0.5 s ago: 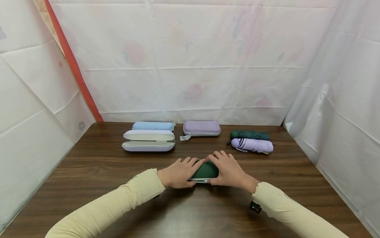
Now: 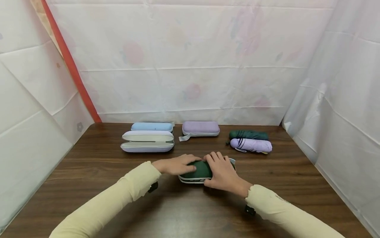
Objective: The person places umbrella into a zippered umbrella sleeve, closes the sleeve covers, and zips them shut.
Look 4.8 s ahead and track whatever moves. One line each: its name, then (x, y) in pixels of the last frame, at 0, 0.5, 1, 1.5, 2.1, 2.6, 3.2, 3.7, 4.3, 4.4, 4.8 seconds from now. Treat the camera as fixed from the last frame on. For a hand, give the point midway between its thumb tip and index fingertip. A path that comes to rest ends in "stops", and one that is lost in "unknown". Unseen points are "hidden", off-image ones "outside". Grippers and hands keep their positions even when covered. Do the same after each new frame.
left hand: (194, 165) (194, 161) (195, 162) (194, 163) (191, 162) (173, 165) (170, 167) (167, 172) (168, 179) (169, 180) (175, 180)
right hand: (199, 171) (197, 172) (194, 175) (194, 174) (194, 171) (193, 171) (191, 170) stops

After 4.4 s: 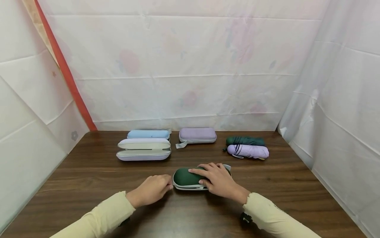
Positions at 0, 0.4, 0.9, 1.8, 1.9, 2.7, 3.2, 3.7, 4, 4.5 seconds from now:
left hand: (166, 189) (172, 189) (171, 185) (190, 194) (190, 194) (182, 198) (181, 203) (175, 200) (173, 200) (170, 197)
right hand: (189, 177) (187, 175) (193, 176) (188, 177) (188, 176) (190, 179) (197, 180) stops

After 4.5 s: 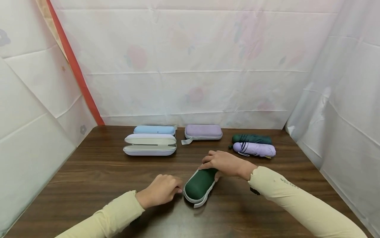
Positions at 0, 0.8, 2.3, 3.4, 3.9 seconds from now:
dark green zippered umbrella case: (203, 179) (206, 180) (206, 177) (208, 176) (208, 169)
left hand: (175, 193) (170, 187) (179, 192) (182, 177) (182, 172)
right hand: (202, 176) (203, 177) (201, 175) (226, 175) (225, 168)

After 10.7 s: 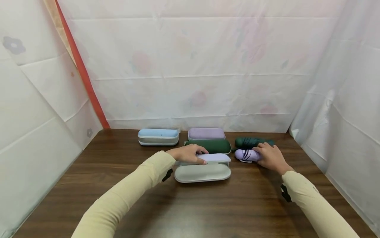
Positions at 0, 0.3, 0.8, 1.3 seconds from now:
folded lavender umbrella with black stripes: (256, 155) (253, 159) (252, 164) (240, 167)
right hand: (251, 157) (248, 159) (247, 164) (237, 167)

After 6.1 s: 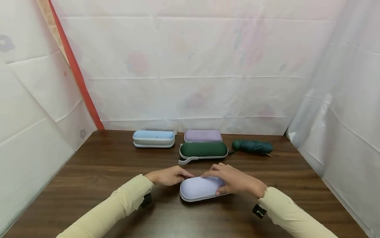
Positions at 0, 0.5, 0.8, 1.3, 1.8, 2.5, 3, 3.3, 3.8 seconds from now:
pale lavender oval zippered umbrella case: (207, 187) (207, 188) (207, 188) (207, 189) (206, 187) (205, 180) stops
left hand: (184, 179) (178, 182) (176, 183) (174, 185) (172, 182) (168, 181) (170, 182) (172, 182) (179, 183)
right hand: (203, 187) (203, 187) (203, 187) (203, 188) (201, 187) (200, 180) (199, 177) stops

